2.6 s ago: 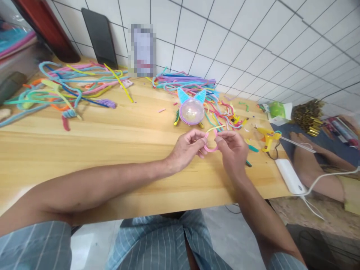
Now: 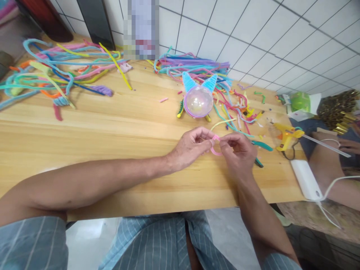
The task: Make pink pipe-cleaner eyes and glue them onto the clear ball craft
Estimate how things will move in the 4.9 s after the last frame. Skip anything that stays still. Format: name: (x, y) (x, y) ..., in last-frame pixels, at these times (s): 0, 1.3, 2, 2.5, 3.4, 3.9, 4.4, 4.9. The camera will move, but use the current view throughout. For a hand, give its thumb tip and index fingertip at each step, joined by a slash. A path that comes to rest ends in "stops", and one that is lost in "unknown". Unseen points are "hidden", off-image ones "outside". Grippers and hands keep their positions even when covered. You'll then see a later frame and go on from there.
pink pipe-cleaner loop: (215, 146) (217, 150) (220, 150) (221, 147) (224, 145) (223, 148) stops
left hand: (219, 144)/(214, 140) (222, 141)/(208, 147) (221, 144)/(212, 147) (221, 139)/(208, 144) (224, 140)/(210, 145) (224, 141)/(210, 147) (222, 139)/(208, 149) (218, 145)/(211, 148)
right hand: (218, 139)/(219, 142) (221, 144)/(218, 147) (221, 144)/(220, 145) (221, 139)/(221, 135) (215, 144)/(217, 138) (216, 143)/(220, 142) stops

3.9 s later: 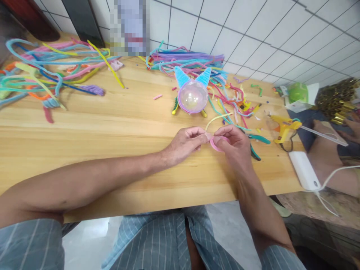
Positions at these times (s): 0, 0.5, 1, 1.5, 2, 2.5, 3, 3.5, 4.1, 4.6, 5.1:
left hand: (218, 136)/(205, 143) (217, 134)/(204, 144) (214, 140)/(207, 144) (212, 138)/(206, 143) (214, 138)/(207, 144) (211, 135)/(205, 141) (215, 139)/(208, 141) (212, 136)/(205, 142) (216, 138)/(206, 142) (213, 140)/(207, 142) (211, 140)/(207, 142)

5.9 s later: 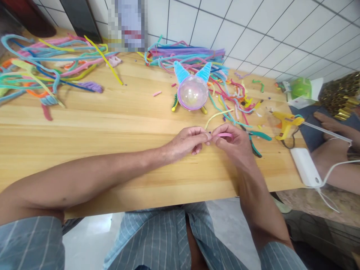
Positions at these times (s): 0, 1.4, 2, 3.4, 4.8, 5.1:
pink pipe-cleaner loop: (224, 136) (226, 137) (221, 137) (223, 136) (226, 120) (224, 119)
left hand: (213, 136)/(208, 141) (216, 138)/(212, 140) (212, 133)/(207, 139) (218, 136)/(208, 140) (210, 121)/(203, 132) (222, 124)/(206, 133)
right hand: (211, 139)/(212, 137) (212, 136)/(216, 137) (214, 134)/(217, 133) (213, 133)/(215, 133) (231, 119)/(227, 124) (232, 118)/(226, 127)

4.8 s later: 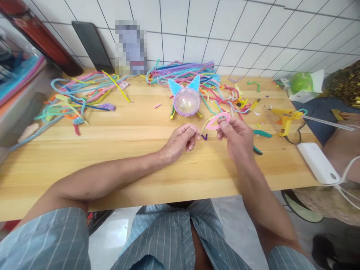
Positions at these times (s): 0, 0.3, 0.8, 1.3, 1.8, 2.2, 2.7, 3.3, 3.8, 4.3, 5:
pink pipe-cleaner loop: (218, 121) (216, 121) (217, 121) (179, 138) stops
left hand: (202, 124)/(197, 134) (209, 125)/(198, 134) (200, 129)/(189, 144) (182, 141)/(170, 164) (179, 147)/(174, 167) (177, 145)/(173, 165) (180, 152)/(174, 170) (181, 150)/(175, 168) (183, 151)/(175, 168) (181, 151)/(175, 167) (188, 151)/(175, 167)
right hand: (217, 120)/(218, 125) (217, 119)/(217, 127) (219, 120)/(219, 128) (192, 144)/(193, 141) (173, 146)/(176, 151) (178, 146)/(177, 149) (182, 149)/(184, 156) (178, 156)/(176, 157) (177, 156)/(175, 155) (177, 155)/(173, 155) (177, 155)/(172, 155)

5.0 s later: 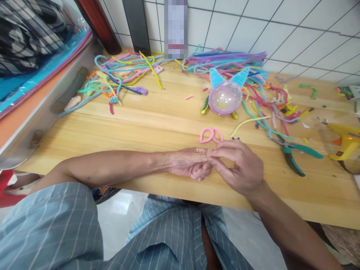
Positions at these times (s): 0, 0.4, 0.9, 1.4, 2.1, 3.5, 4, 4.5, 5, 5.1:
left hand: (223, 153)/(202, 167) (220, 153)/(201, 168) (220, 154)/(202, 168) (220, 151)/(204, 171) (220, 151)/(204, 171) (219, 142)/(202, 169) (220, 146)/(201, 170) (223, 150)/(208, 174) (217, 115)/(202, 122) (205, 118)/(196, 125)
right hand: (208, 156)/(205, 155) (209, 155)/(206, 156) (210, 155)/(208, 159) (216, 151)/(214, 149) (218, 149)/(215, 145) (219, 149)/(215, 149) (217, 153)/(215, 159) (227, 149)/(230, 157) (225, 135)/(222, 130) (220, 135)/(213, 135)

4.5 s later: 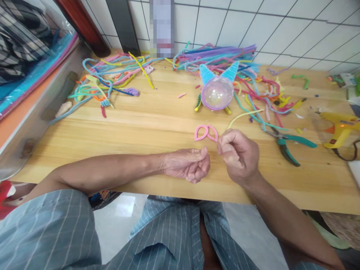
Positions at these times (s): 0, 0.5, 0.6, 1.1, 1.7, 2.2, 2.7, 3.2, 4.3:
pink pipe-cleaner loop: (201, 133) (201, 133) (201, 133) (201, 127) (189, 114) (190, 115) (190, 117) (190, 118) (203, 122)
left hand: (216, 146)/(203, 171) (207, 111)/(193, 119) (197, 115)/(189, 123) (191, 129)/(185, 133) (191, 118)/(180, 129) (192, 120)/(181, 130) (194, 122)/(181, 131) (195, 122)/(181, 132) (203, 128)/(191, 139)
right hand: (221, 145)/(224, 153) (218, 131)/(215, 127) (214, 131)/(207, 132) (205, 130)/(202, 133) (200, 143)/(195, 144) (202, 143)/(197, 144) (202, 140)/(207, 141) (203, 141)/(200, 144) (205, 134)/(208, 129)

